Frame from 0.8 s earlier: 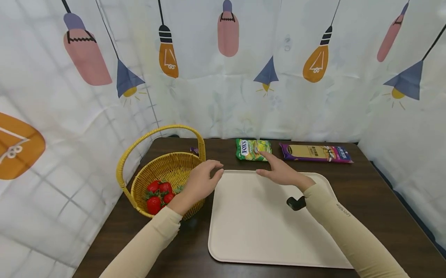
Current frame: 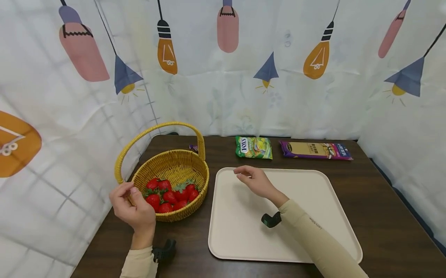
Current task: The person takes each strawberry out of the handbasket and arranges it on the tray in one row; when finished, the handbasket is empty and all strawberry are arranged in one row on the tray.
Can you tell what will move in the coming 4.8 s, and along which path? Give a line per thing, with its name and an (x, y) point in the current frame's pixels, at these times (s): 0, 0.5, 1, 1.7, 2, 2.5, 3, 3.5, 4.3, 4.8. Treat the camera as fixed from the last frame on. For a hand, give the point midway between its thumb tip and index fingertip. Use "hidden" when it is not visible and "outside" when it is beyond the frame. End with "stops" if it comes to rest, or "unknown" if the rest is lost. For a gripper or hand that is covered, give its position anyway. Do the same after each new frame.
red strawberry: (181, 204) (181, 204) (181, 204) (181, 204) (180, 205) (179, 206) (178, 207) (176, 203) (209, 187) (227, 181)
left hand: (124, 187) (109, 183) (124, 181) (128, 184) stops
right hand: (229, 175) (210, 175) (188, 176) (154, 195) (157, 205) (163, 209) (170, 210) (168, 204) (201, 186) (222, 180)

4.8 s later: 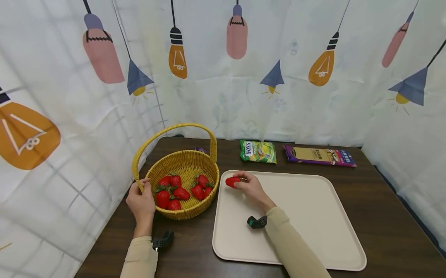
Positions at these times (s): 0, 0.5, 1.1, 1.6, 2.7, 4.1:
red strawberry: (233, 182) (234, 181) (232, 187) (230, 189) stops
right hand: (227, 181) (230, 179) (227, 181) (223, 186) (218, 188) (181, 183)

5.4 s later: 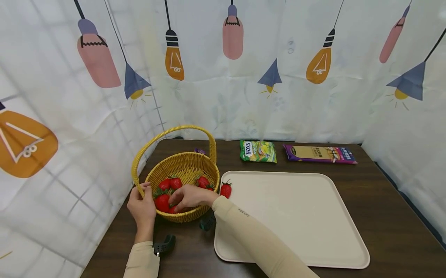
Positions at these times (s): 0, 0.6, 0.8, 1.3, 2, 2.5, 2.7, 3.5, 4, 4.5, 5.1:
red strawberry: (174, 208) (175, 208) (176, 207) (180, 201) (198, 191) (214, 189) (223, 187) (244, 185) (246, 190) (241, 193) (238, 193)
right hand: (163, 210) (164, 213) (163, 213) (166, 203) (185, 192) (203, 189) (212, 186) (235, 182) (236, 187) (233, 190) (230, 190)

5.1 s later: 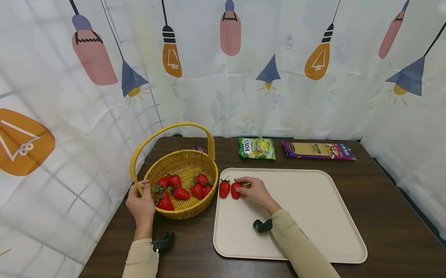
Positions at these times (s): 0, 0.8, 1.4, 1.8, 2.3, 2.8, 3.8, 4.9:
red strawberry: (166, 204) (166, 204) (166, 204) (166, 204) (166, 204) (166, 204) (168, 205) (196, 185)
right hand: (229, 188) (237, 178) (202, 176) (174, 185) (161, 191) (154, 197) (156, 210) (185, 186)

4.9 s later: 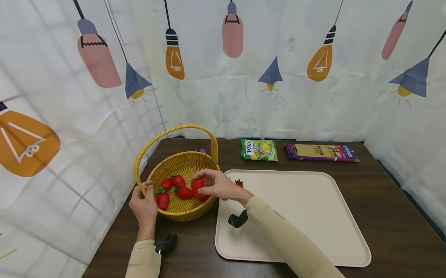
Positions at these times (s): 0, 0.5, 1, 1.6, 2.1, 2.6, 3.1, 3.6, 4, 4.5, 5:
red strawberry: (199, 186) (222, 185) (242, 182) (255, 186) (258, 188) (257, 191) (254, 191) (251, 191) stops
right hand: (187, 187) (213, 183) (234, 181) (248, 182) (250, 185) (249, 188) (248, 188) (245, 189) (244, 190) (245, 190) (254, 179)

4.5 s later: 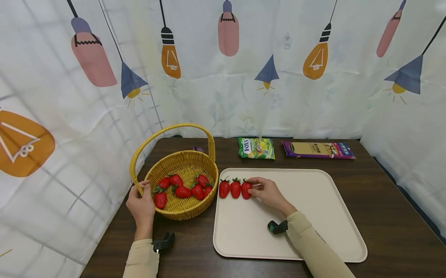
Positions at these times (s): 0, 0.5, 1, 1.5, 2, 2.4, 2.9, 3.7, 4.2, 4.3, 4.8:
red strawberry: (198, 192) (198, 192) (198, 192) (198, 192) (198, 192) (193, 200) (188, 204) (185, 203) (180, 195) (181, 194) (204, 184)
right hand: (242, 188) (251, 178) (218, 174) (183, 177) (181, 189) (178, 196) (177, 206) (173, 202) (171, 194) (173, 192) (195, 182)

